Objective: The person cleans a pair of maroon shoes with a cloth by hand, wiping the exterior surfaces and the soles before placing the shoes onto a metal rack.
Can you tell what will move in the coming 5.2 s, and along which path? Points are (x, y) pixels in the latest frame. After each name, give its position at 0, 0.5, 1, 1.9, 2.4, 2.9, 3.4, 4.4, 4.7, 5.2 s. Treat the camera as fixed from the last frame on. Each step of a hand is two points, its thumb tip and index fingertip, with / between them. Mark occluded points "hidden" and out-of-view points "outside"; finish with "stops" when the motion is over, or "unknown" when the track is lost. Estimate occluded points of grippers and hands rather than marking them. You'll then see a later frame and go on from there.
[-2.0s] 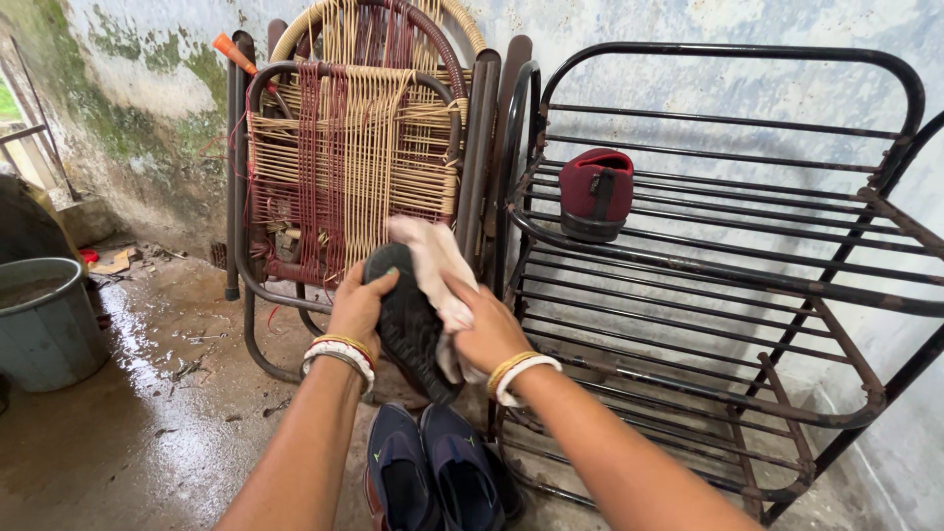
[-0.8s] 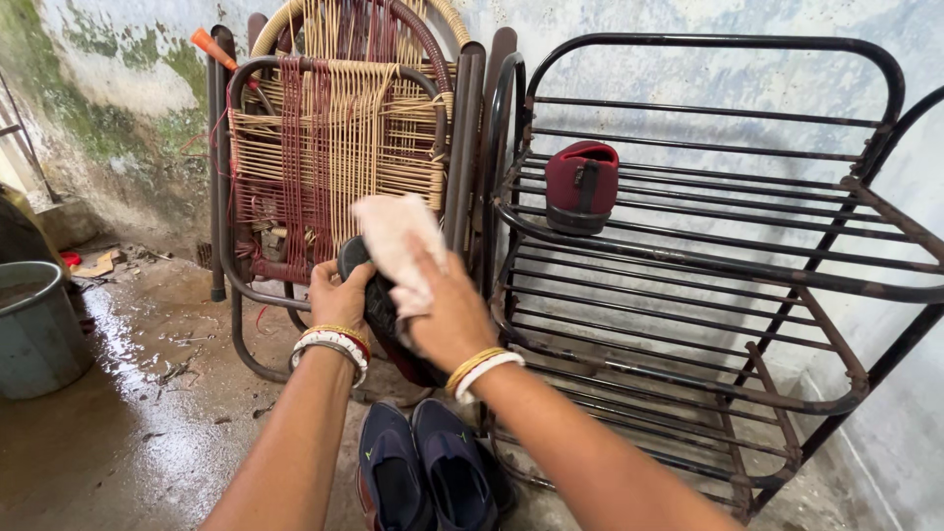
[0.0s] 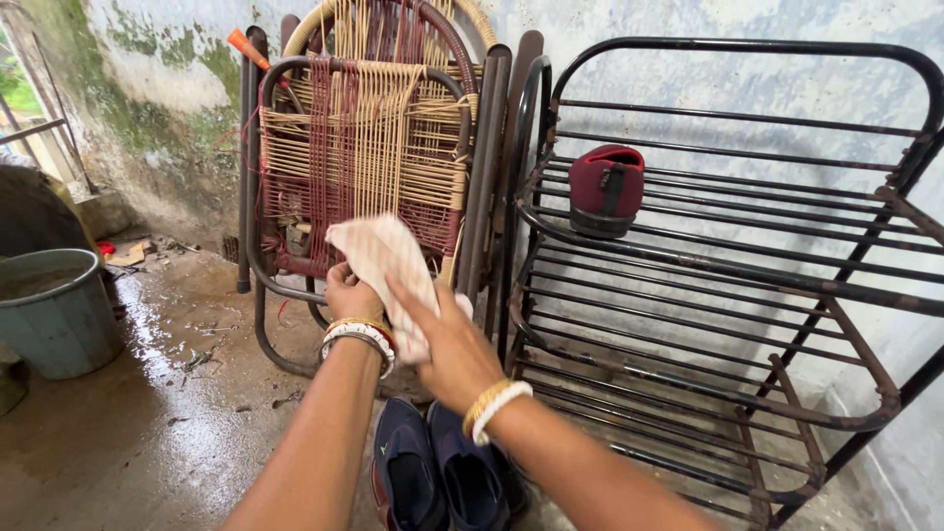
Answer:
pale pink cloth: (386, 268) (453, 286) (429, 269) (428, 247) (445, 222) (486, 347) (453, 289) (485, 288) (411, 248) (447, 262)
left hand: (377, 258)/(357, 257) (381, 266)/(360, 264) (412, 258)/(399, 262) (394, 253)/(385, 242) (379, 254)/(360, 247) (360, 240)/(343, 237) (388, 250)/(374, 243) (374, 242)/(356, 238) (386, 250)/(367, 242) (388, 253)/(364, 253)
right hand: (419, 350)/(395, 274) (461, 322)/(455, 269) (410, 327)/(425, 266) (443, 318)/(438, 251) (461, 293)/(460, 222) (492, 348)/(495, 341) (461, 350)/(448, 288) (490, 310)/(486, 281) (422, 328)/(404, 252) (462, 309)/(459, 257)

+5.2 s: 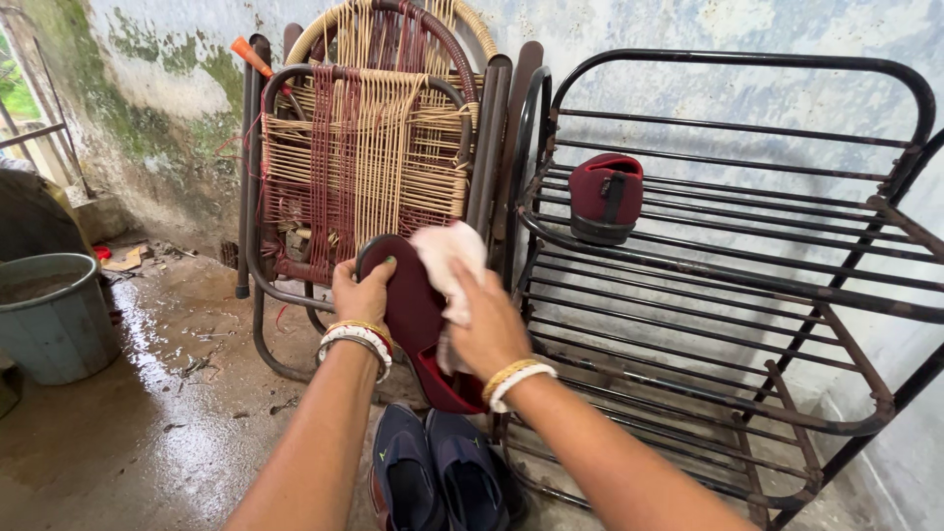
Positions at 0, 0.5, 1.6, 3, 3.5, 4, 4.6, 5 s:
maroon slip-on shoe: (419, 322) (424, 326) (429, 309) (368, 290) (376, 303) (363, 304) (391, 302) (411, 305)
pale pink cloth: (450, 268) (455, 270) (475, 299) (451, 386) (398, 269) (461, 318) (446, 293) (433, 237)
left hand: (390, 260)/(367, 260) (404, 235)/(415, 250) (431, 276)/(412, 264) (353, 256)/(320, 273) (345, 258)/(357, 263) (320, 264)/(348, 264) (352, 246)/(382, 253) (379, 249)/(402, 249)
right hand: (464, 315)/(461, 264) (396, 341)/(449, 256) (430, 239)/(446, 228) (469, 376)/(448, 373) (431, 300)/(404, 261) (477, 298)/(467, 299) (459, 311)/(432, 279) (451, 284)/(426, 234)

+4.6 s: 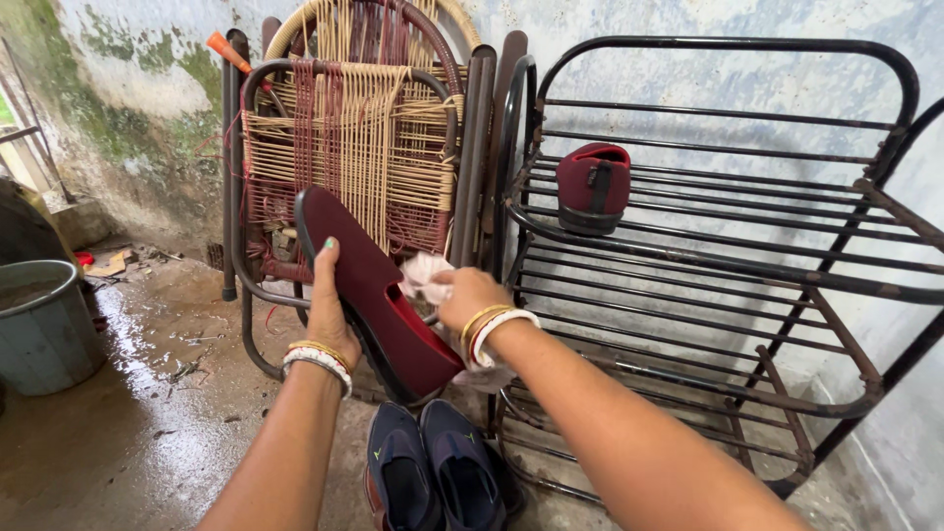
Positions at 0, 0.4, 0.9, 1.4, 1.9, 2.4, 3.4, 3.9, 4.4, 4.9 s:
maroon slip-on shoe: (375, 298) (395, 301) (391, 299) (360, 297) (366, 297) (363, 288) (379, 314) (388, 336) (399, 336) (398, 328)
pale pink cloth: (432, 288) (416, 231) (402, 204) (432, 266) (410, 289) (499, 306) (395, 276) (447, 262) (459, 291) (458, 319)
left hand: (332, 242)/(365, 248) (360, 244)/(385, 244) (352, 244)/(377, 241) (316, 243)/(346, 245) (330, 240)/(363, 246) (332, 239)/(349, 243) (348, 262)/(349, 284) (376, 291)/(353, 293) (381, 304)/(391, 302) (373, 306)/(385, 298)
right hand: (445, 305)/(417, 274) (436, 278)/(409, 228) (422, 271)/(401, 212) (454, 302)/(440, 271) (429, 339)/(388, 309) (446, 318)/(445, 316) (430, 328)/(394, 282) (466, 308)/(444, 247) (479, 321)/(462, 275) (471, 328)/(459, 299)

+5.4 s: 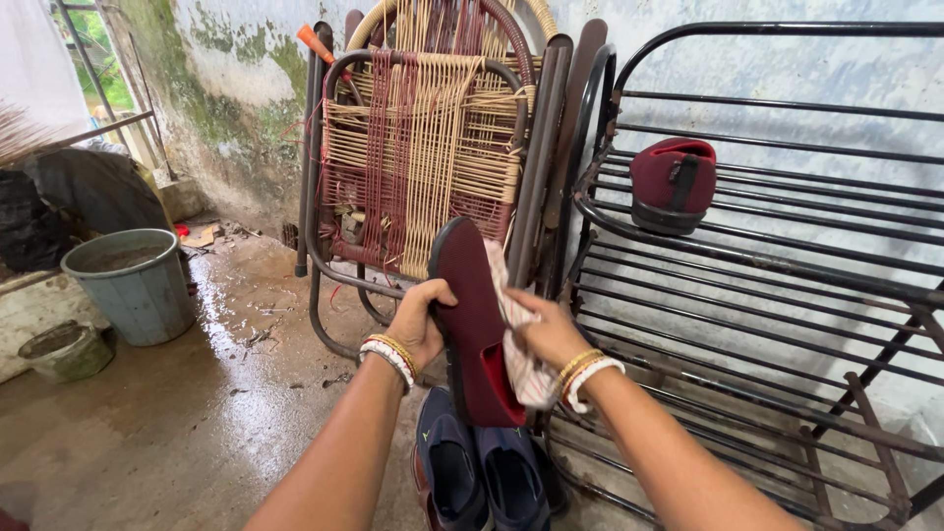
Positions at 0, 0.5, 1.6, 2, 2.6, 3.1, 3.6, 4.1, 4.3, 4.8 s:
maroon slip-on shoe: (474, 322) (468, 315) (415, 286) (432, 308) (423, 296) (426, 286) (451, 298) (442, 299) (473, 312) (480, 319)
pale pink cloth: (519, 332) (524, 253) (480, 368) (523, 270) (532, 290) (472, 296) (486, 226) (535, 302) (507, 215) (519, 309)
left hand: (450, 298)/(459, 292) (445, 288)/(456, 279) (408, 253)/(372, 272) (421, 261)/(381, 285) (414, 251)/(364, 276) (416, 235)/(377, 255) (444, 251)/(394, 267) (427, 250)/(401, 253) (461, 265)/(457, 259) (472, 268)/(476, 266)
right hand: (523, 336)/(503, 291) (544, 294)/(537, 243) (525, 400)/(490, 380) (548, 327)/(529, 290) (553, 325)/(536, 305) (499, 363)/(465, 315) (506, 282)/(486, 230) (557, 330)/(554, 313) (535, 283)/(515, 223) (520, 311)/(505, 268)

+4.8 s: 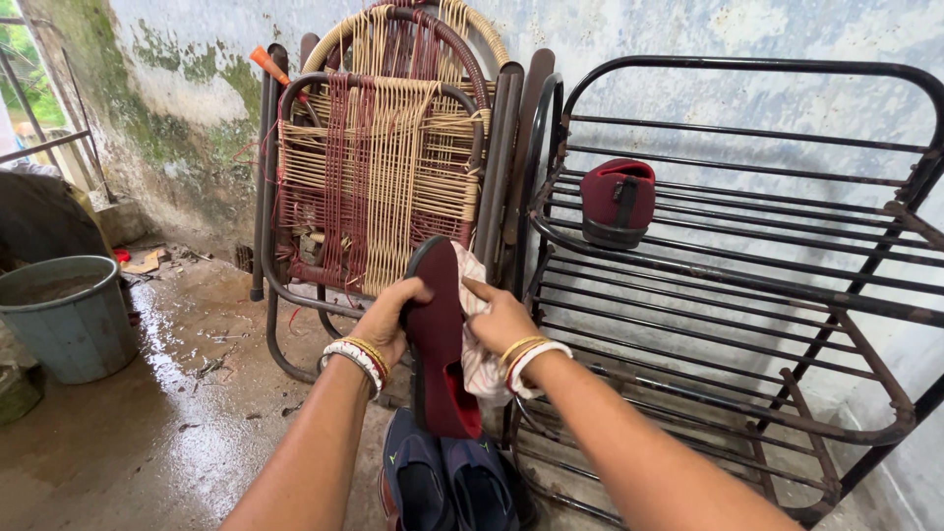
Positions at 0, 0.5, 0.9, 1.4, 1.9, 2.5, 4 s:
maroon slip-on shoe: (440, 336) (416, 309) (423, 321) (419, 317) (432, 329) (429, 357) (423, 304)
pale pink cloth: (478, 324) (480, 326) (461, 239) (514, 378) (458, 276) (491, 344) (509, 338)
left hand: (430, 286)/(434, 284) (380, 271)/(376, 256) (394, 281)/(389, 265) (383, 277)/(380, 262) (408, 287)/(406, 270) (420, 278)/(423, 258) (391, 250)/(389, 237)
right hand: (478, 326)/(463, 285) (496, 356)/(470, 318) (483, 295)/(472, 235) (516, 372)/(514, 365) (469, 332)/(464, 273) (475, 323)/(457, 281) (519, 361)/(511, 337)

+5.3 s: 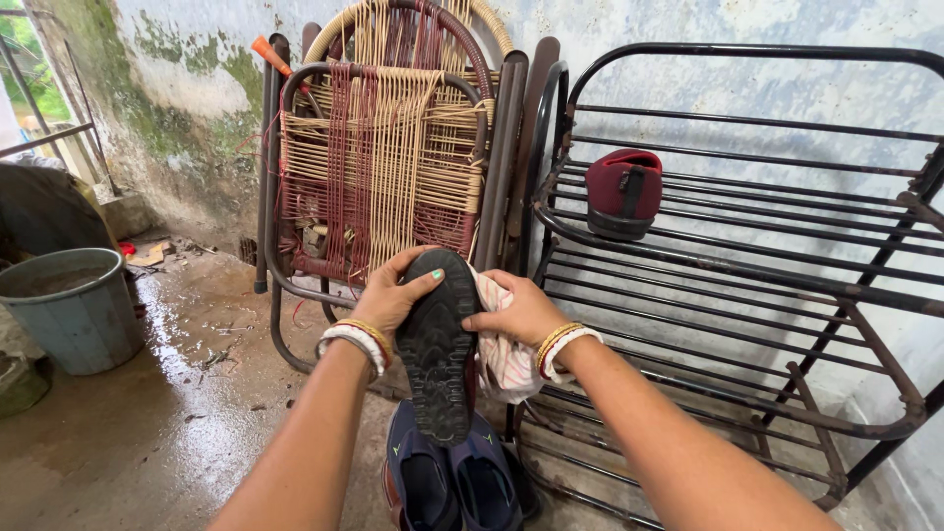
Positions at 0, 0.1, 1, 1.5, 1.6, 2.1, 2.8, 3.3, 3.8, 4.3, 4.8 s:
maroon slip-on shoe: (438, 342) (440, 342) (418, 312) (398, 303) (393, 301) (412, 315) (438, 333) (431, 303) (423, 299) (437, 303) (448, 281)
pale pink cloth: (504, 339) (500, 342) (463, 248) (480, 374) (480, 326) (486, 326) (433, 221) (510, 327) (470, 288) (476, 259) (489, 264)
left hand: (436, 279)/(436, 258) (443, 266)/(427, 247) (405, 240)/(362, 247) (362, 231)/(321, 248) (362, 232)/(326, 246) (372, 247)/(357, 241) (412, 265)/(416, 253) (381, 245)/(387, 230) (374, 246)/(377, 230) (390, 240)/(393, 228) (440, 255)/(446, 267)
right hand: (466, 329)/(466, 290) (458, 326)/(463, 292) (468, 303)/(469, 243) (506, 391)/(496, 382) (502, 350)/(495, 330) (512, 353)/(490, 316) (471, 276)/(440, 218) (514, 332)/(522, 321) (484, 344)/(466, 294) (455, 323)/(474, 258) (477, 277)/(485, 243)

